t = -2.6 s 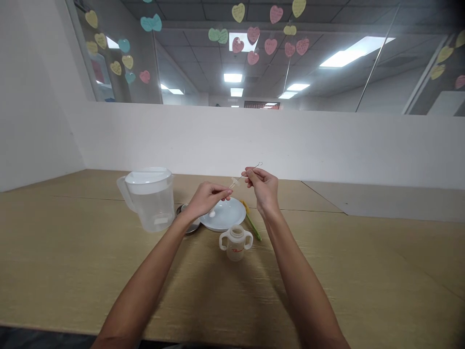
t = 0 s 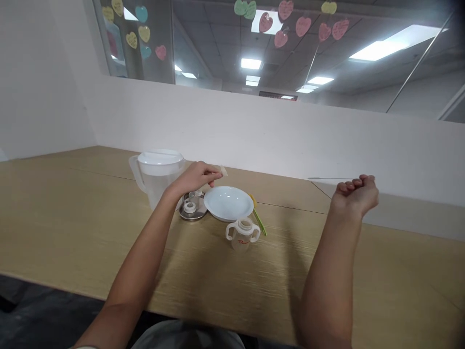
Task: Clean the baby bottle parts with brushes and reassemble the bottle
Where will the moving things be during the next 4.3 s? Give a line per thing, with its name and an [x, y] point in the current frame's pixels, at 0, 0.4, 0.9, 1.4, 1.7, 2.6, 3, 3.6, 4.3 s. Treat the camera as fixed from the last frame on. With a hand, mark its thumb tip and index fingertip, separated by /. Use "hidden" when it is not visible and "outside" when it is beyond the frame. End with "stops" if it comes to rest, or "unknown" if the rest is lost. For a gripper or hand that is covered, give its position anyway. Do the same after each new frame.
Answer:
clear weighted bottle straw: [219, 173] [201, 187] [221, 188] [232, 197] [230, 200] [236, 201] [235, 192] [228, 181] [259, 197]
thin wire straw brush: [337, 178] [325, 173] [316, 172] [312, 170] [308, 170] [305, 171] [289, 168] [241, 199] hidden
left hand: [222, 176]/[215, 186] [203, 189]/[198, 195] [222, 189]/[222, 193] [229, 197]/[231, 200] [226, 200]/[227, 202] [231, 201]/[235, 202] [233, 190]/[234, 191] [235, 177]/[234, 178] [262, 195]/[260, 194]
right hand: [363, 177]/[363, 178] [350, 171]/[349, 172] [340, 166]/[336, 168] [336, 162]/[332, 165] [333, 161]/[328, 164] [330, 159]/[324, 164] [310, 165]/[305, 166] [252, 189]/[251, 194] [270, 179]/[268, 180]

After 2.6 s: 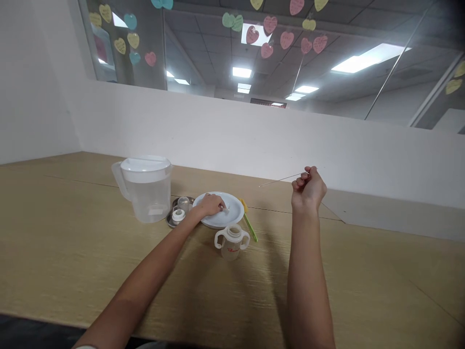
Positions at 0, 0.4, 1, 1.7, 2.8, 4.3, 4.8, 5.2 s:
clear weighted bottle straw: [225, 208] [222, 200] [214, 189] [242, 205] [232, 240] stops
thin wire straw brush: [288, 177] [273, 175] [230, 206] hidden [219, 212] stops
white bottle collar with nipple: [178, 215] [178, 215] [178, 215] [178, 215] [178, 215] [211, 193] [209, 194] [215, 184]
left hand: [221, 209]/[225, 209] [221, 197]/[223, 198] [221, 184]/[221, 185] [246, 203]/[245, 202] [211, 213]/[213, 205] [206, 191]/[210, 190] [214, 183]/[216, 188] [222, 188]/[226, 178]
right hand: [312, 165]/[307, 170] [295, 171]/[290, 172] [241, 195]/[240, 201] [258, 185]/[256, 186] [229, 226]/[238, 218] [206, 198]/[207, 192] [211, 188]/[211, 189] [217, 182]/[221, 181]

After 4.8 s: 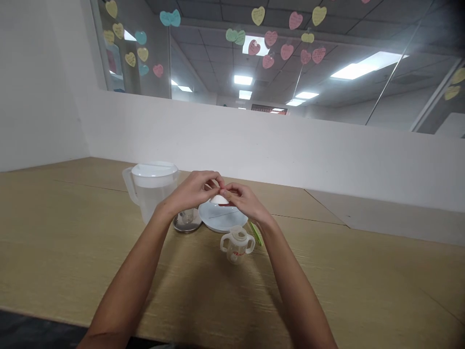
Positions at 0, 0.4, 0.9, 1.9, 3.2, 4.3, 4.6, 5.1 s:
white bottle collar with nipple: [219, 198] [224, 189] [223, 188] [223, 189] [242, 227] [242, 233] stops
left hand: [223, 188]/[225, 192] [230, 193]/[233, 183] [232, 196]/[236, 182] [230, 196]/[231, 193] [229, 244]/[237, 227] [231, 250]/[239, 235] stops
right hand: [220, 192]/[219, 194] [225, 186]/[228, 186] [231, 185]/[227, 186] [231, 187]/[225, 191] [241, 221]/[237, 223] [235, 233]/[239, 218] [234, 233]/[240, 221] [239, 234]/[242, 230]

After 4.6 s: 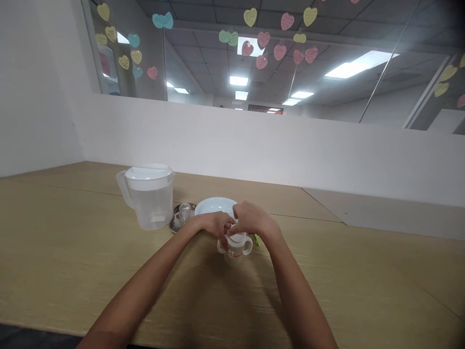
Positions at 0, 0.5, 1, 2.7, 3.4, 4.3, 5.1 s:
baby bottle with two handles: [235, 249] [234, 248] [234, 248] [234, 252] [223, 250] stops
white bottle collar with nipple: [236, 234] [236, 235] [236, 235] [235, 240] [224, 238] stops
clear dome bottle cap: [185, 211] [185, 211] [185, 211] [185, 211] [183, 217] [215, 202] [225, 219]
left hand: [226, 252]/[232, 238] [226, 251]/[233, 239] [226, 251]/[232, 240] [227, 255]/[232, 239] [189, 208]/[187, 206] [214, 201]/[214, 192] [226, 234]/[226, 219]
right hand: [230, 235]/[235, 222] [234, 236]/[238, 231] [235, 234]/[238, 223] [231, 239]/[232, 229] [219, 237]/[226, 228] [224, 211]/[231, 194] [226, 236]/[226, 222]

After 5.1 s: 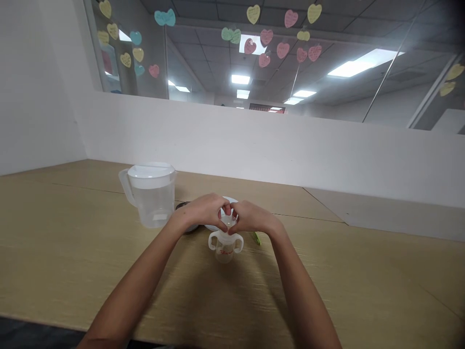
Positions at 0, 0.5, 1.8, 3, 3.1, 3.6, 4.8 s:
left hand: [229, 233]/[229, 218] [231, 236]/[232, 218] [208, 228]/[211, 213] [232, 251]/[222, 216] [232, 252]/[226, 221] [233, 253]/[230, 233] [234, 254]/[230, 233]
right hand: [229, 234]/[229, 221] [231, 239]/[230, 219] [240, 231]/[238, 210] [223, 230]/[225, 225] [224, 230]/[224, 224] [233, 237]/[225, 225] [223, 223]/[225, 225]

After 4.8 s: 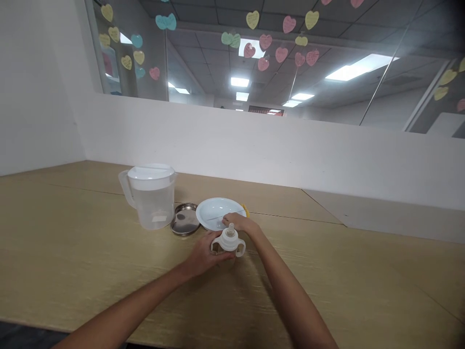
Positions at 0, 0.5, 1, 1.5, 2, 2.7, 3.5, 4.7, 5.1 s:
clear weighted bottle straw: hidden hidden hidden hidden hidden hidden [203, 243] [229, 221] hidden
white bottle collar with nipple: [230, 237] [231, 241] [231, 240] [230, 239] [231, 240] [231, 232] [211, 218] [250, 183] [238, 193]
left hand: [233, 256]/[229, 235] [233, 255]/[231, 235] [235, 256]/[233, 237] [233, 255]/[231, 238] [234, 257]/[233, 242] [233, 259]/[234, 235] [211, 227]/[216, 220] [228, 222]/[225, 223] [236, 209]/[234, 179]
right hand: [222, 224]/[225, 227] [222, 237]/[231, 229] [226, 238]/[228, 233] [222, 243]/[231, 232] [228, 237]/[228, 231] [239, 225]/[230, 231] [215, 211]/[212, 209] [256, 175]/[256, 177] [242, 189]/[241, 189]

